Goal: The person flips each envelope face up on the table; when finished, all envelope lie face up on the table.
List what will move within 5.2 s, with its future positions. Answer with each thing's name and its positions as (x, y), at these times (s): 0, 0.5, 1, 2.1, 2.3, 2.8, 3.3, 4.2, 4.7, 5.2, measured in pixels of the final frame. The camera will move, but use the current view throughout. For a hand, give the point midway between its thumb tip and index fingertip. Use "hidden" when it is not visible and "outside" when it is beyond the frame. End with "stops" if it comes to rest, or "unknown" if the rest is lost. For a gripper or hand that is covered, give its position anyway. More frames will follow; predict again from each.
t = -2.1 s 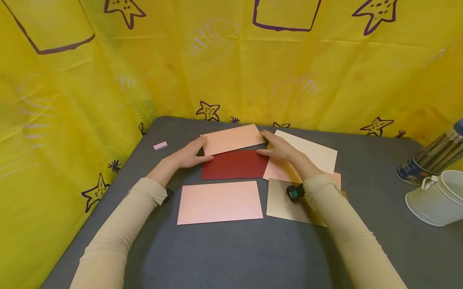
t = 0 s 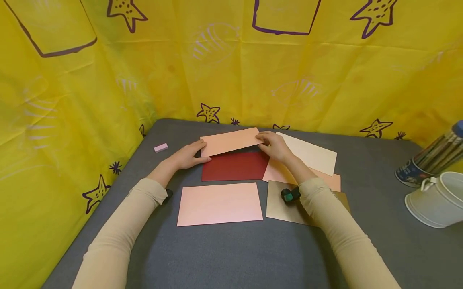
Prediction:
peach-pink envelope: (231, 142) (230, 140) (230, 138) (227, 138) (227, 137) (224, 132) stops
left hand: (204, 151) (203, 146) (199, 139) (194, 145) (194, 145) (190, 137) (189, 138) (189, 137) (190, 140) (193, 143)

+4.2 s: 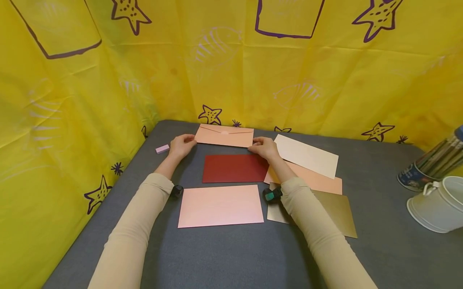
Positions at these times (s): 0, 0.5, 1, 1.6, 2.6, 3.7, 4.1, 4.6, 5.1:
left hand: (191, 139) (192, 141) (195, 145) (211, 163) (210, 169) (210, 171) (208, 172) stops
right hand: (249, 144) (249, 144) (250, 143) (252, 157) (259, 168) (257, 168) stops

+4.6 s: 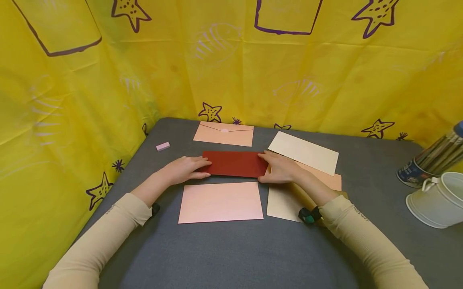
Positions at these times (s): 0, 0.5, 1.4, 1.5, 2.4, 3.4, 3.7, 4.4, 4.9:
dark red envelope: (234, 164) (235, 163) (232, 159) (232, 158) (228, 151) (223, 152) (218, 155) (216, 158) (216, 159)
left hand: (207, 170) (205, 167) (198, 161) (198, 160) (193, 150) (186, 151) (183, 154) stops
right hand: (256, 166) (255, 167) (254, 164) (253, 163) (252, 154) (251, 159) (248, 160) (245, 164) (245, 163)

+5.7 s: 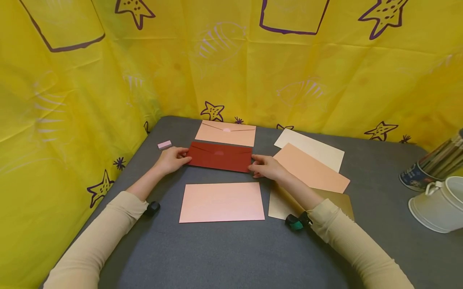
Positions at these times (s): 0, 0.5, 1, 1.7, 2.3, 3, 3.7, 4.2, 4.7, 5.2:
pale pink envelope: (222, 202) (222, 202) (222, 202) (222, 202) (222, 202) (222, 202) (222, 196) (221, 188) (222, 181) (214, 180)
left hand: (185, 154) (187, 156) (187, 160) (202, 201) (197, 208) (197, 207) (194, 204) (188, 193) (185, 180) (181, 170)
right hand: (248, 162) (247, 162) (250, 163) (248, 192) (250, 204) (250, 205) (251, 202) (250, 192) (251, 189) (247, 190)

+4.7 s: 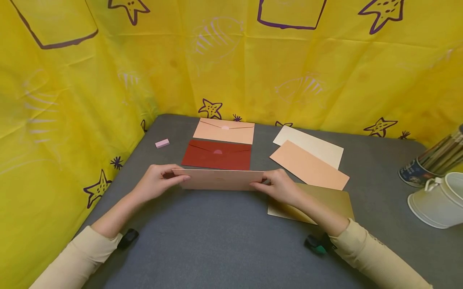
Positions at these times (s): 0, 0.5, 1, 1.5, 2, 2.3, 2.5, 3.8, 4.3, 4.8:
pale pink envelope: (221, 180) (213, 179) (209, 186) (208, 188) (208, 190) (208, 189) (208, 189) (212, 194) stops
peach envelope: (309, 165) (309, 165) (309, 165) (309, 165) (309, 165) (309, 165) (309, 165) (303, 170) (300, 176) (300, 176)
left hand: (183, 180) (179, 169) (175, 170) (173, 174) (175, 176) (175, 178) (175, 177) (246, 167) (268, 155) (274, 150)
right hand: (250, 188) (245, 189) (242, 198) (242, 198) (242, 197) (242, 197) (243, 197) (302, 177) (309, 169) (324, 156)

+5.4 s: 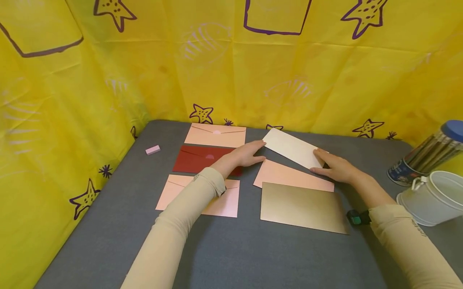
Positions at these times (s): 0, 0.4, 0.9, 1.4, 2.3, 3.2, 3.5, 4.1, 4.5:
left hand: (264, 150) (263, 150) (260, 151) (260, 150) (260, 149) (262, 147) (263, 145) (257, 136) (253, 144)

